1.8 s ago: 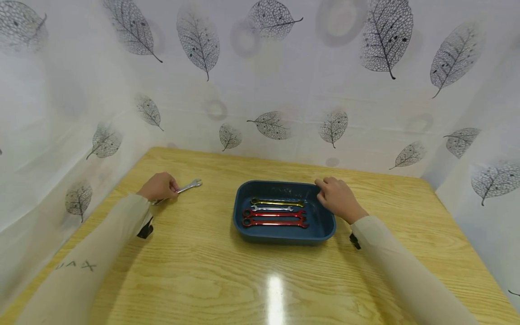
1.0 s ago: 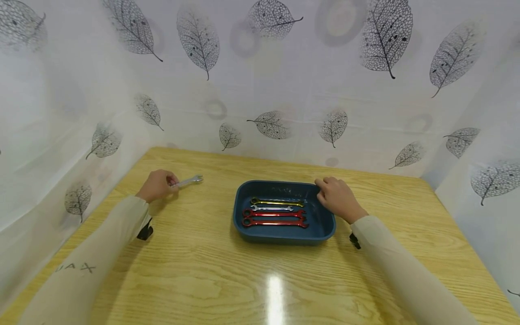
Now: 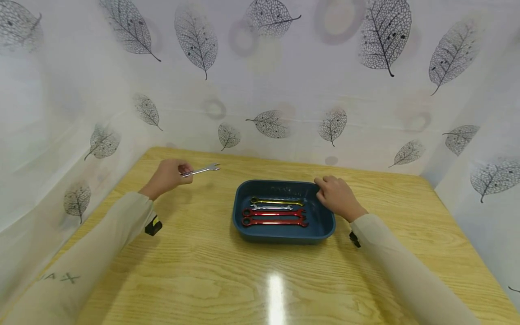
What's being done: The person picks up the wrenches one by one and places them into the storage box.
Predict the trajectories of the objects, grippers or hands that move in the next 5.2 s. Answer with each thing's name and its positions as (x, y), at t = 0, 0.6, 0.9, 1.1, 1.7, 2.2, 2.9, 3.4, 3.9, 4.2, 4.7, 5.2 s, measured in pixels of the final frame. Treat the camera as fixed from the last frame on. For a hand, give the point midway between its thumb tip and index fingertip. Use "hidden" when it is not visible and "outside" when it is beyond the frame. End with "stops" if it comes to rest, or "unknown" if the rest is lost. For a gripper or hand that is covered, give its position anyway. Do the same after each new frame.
silver open-end wrench: (191, 174) (215, 170) (227, 170) (234, 171) (262, 179) (272, 188) (279, 202) (282, 209) (281, 217) (283, 220) (283, 224) (282, 226)
left hand: (190, 177) (211, 173) (224, 175) (231, 175) (258, 182) (269, 192) (277, 207) (280, 213) (281, 220) (281, 224) (283, 227) (281, 229)

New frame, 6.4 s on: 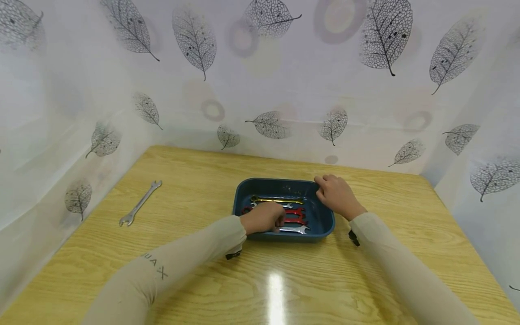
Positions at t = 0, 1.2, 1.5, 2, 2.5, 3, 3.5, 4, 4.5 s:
left hand: (281, 230) (284, 221) (281, 209) (266, 194) (241, 182) (209, 178) (177, 179) (163, 182) (156, 186)

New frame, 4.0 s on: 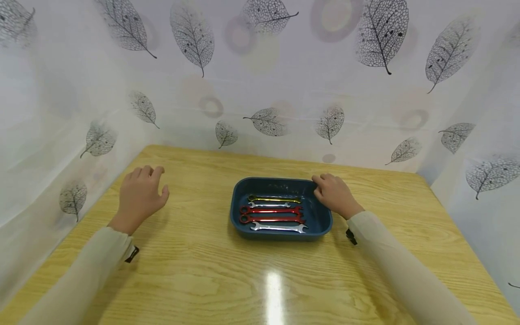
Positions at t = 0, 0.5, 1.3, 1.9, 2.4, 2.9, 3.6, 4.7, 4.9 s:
left hand: (161, 178) (154, 183) (146, 186) (146, 187) (146, 192) (145, 200) (143, 199) (139, 203) (140, 204)

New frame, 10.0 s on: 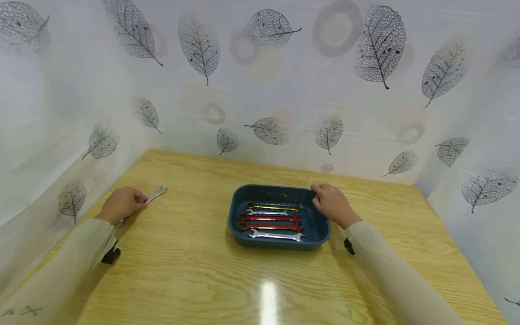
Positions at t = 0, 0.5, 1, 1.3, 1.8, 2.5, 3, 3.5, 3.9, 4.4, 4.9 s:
larger silver open-end wrench: (141, 206) (141, 205) (142, 205) (143, 205) (151, 196) (173, 193) (195, 191) (217, 186) (236, 188) (258, 189) (274, 197)
left hand: (146, 205) (145, 205) (145, 206) (147, 205) (154, 197) (176, 195) (198, 195) (221, 191) (240, 190) (260, 192) (275, 199)

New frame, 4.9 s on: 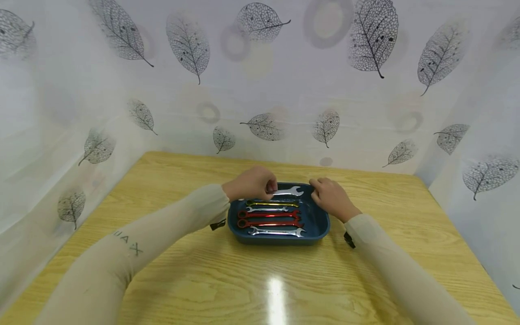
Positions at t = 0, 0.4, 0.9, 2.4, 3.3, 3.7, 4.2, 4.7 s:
larger silver open-end wrench: (271, 194) (276, 198) (279, 201) (279, 213) stops
left hand: (272, 196) (277, 199) (281, 203) (286, 214) (286, 217) stops

